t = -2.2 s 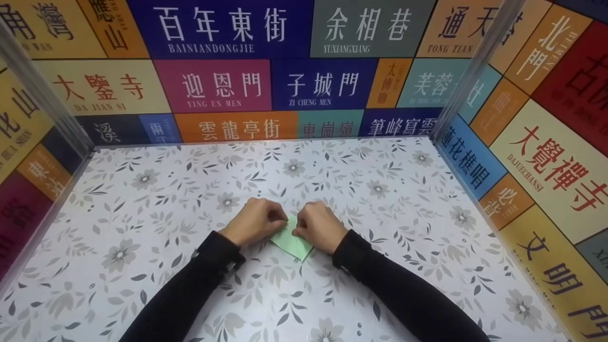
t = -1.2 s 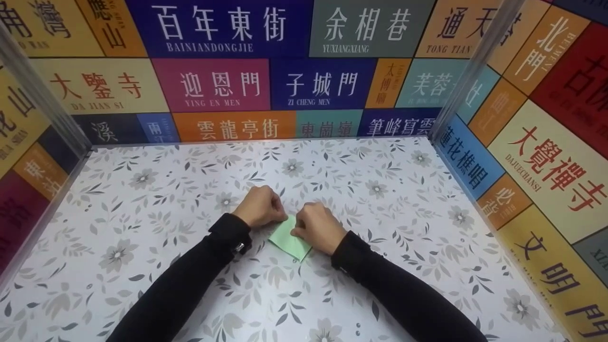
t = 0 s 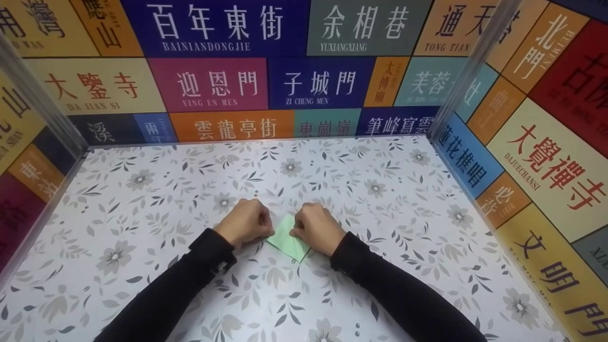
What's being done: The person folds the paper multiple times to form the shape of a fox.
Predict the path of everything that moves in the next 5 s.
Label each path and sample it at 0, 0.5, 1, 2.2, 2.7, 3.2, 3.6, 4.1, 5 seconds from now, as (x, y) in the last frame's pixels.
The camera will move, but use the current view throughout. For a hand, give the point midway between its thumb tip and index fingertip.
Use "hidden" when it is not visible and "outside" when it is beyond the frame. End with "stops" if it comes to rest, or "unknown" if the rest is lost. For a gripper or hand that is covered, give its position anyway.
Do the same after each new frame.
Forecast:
left hand: (277, 227) (272, 234) (272, 234) (293, 215) (295, 213) (294, 211) (295, 212) (293, 212) (288, 198)
right hand: (300, 228) (300, 227) (299, 227) (300, 228) (301, 227) (299, 228) (299, 228) (302, 224) (307, 210)

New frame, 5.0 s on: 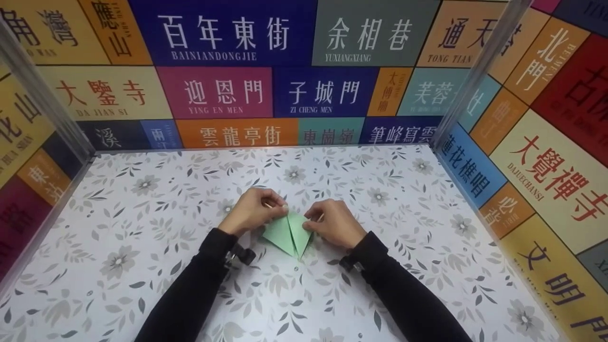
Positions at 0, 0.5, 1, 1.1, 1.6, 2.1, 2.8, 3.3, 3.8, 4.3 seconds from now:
green folded paper: (289, 234) (288, 223) (289, 215) (289, 213) (290, 203) (300, 219) (295, 225) stops
left hand: (292, 205) (290, 198) (291, 195) (291, 194) (294, 195) (301, 223) (302, 245) (300, 244) (298, 243) (295, 237)
right hand: (310, 218) (314, 212) (320, 209) (320, 209) (324, 205) (327, 203) (323, 206) (317, 216) (308, 229) (305, 232)

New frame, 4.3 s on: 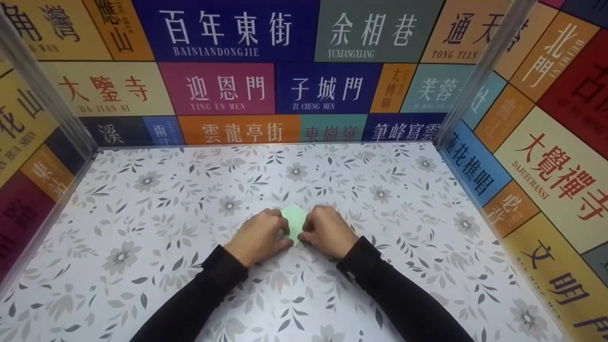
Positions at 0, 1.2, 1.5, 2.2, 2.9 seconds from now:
left hand: (296, 234) (287, 224) (276, 218) (275, 214) (270, 204)
right hand: (307, 229) (316, 219) (317, 219) (319, 213) (323, 206)

